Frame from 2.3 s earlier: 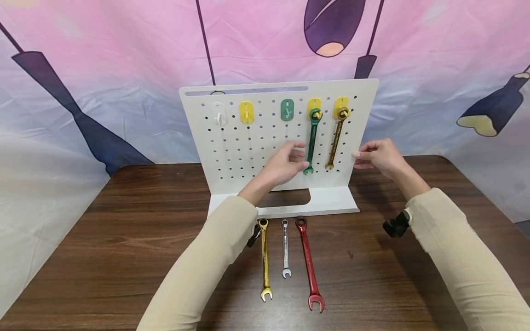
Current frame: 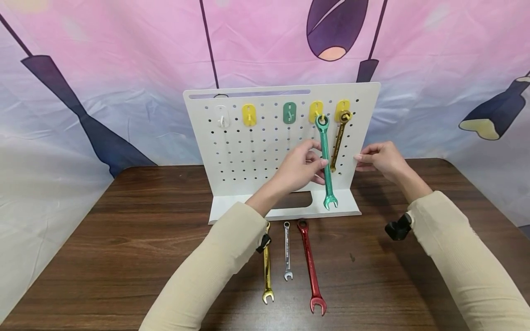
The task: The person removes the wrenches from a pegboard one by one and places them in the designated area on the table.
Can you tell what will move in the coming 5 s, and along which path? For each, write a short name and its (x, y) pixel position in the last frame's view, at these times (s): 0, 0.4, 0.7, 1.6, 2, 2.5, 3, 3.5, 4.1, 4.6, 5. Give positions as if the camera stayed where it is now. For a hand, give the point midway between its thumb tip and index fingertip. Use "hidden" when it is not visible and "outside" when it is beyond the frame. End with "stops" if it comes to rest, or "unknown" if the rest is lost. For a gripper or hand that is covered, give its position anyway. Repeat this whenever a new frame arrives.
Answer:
green combination wrench: (326, 161) (327, 158) (329, 155) (307, 180) (290, 192) (269, 207) (254, 224) (248, 239) (243, 259) (242, 265) (244, 265)
left hand: (320, 156) (321, 153) (323, 151) (301, 176) (283, 187) (262, 201) (247, 216) (240, 232) (236, 249) (235, 258) (236, 257)

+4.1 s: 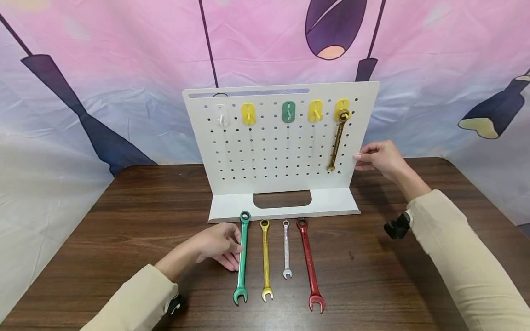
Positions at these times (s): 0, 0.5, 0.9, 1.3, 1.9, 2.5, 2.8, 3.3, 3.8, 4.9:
left hand: (235, 248) (235, 256) (235, 256) (235, 256) (234, 254) (237, 245) (241, 237) (249, 221) (265, 203) (295, 173)

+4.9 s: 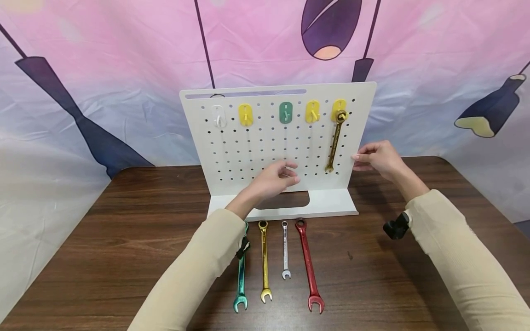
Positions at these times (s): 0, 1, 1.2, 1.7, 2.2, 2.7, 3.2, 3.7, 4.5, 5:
gold combination wrench: (335, 142) (335, 142) (335, 142) (336, 143) (341, 151) (341, 155) (344, 157) (348, 155) (349, 154) (327, 172)
left hand: (293, 173) (323, 149) (325, 147) (330, 148) (337, 150) (337, 151) (338, 152) (344, 149) (342, 149) (321, 167)

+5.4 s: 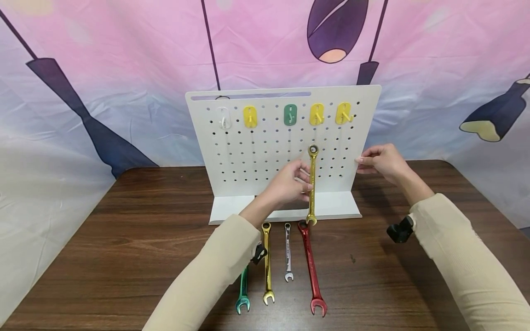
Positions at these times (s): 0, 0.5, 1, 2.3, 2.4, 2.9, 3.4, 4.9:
gold combination wrench: (312, 186) (297, 192) (280, 198) (243, 219) (242, 220) (233, 235) (223, 250) (218, 265)
left hand: (306, 182) (290, 188) (273, 194) (236, 212) (234, 214) (225, 229) (215, 244) (207, 254)

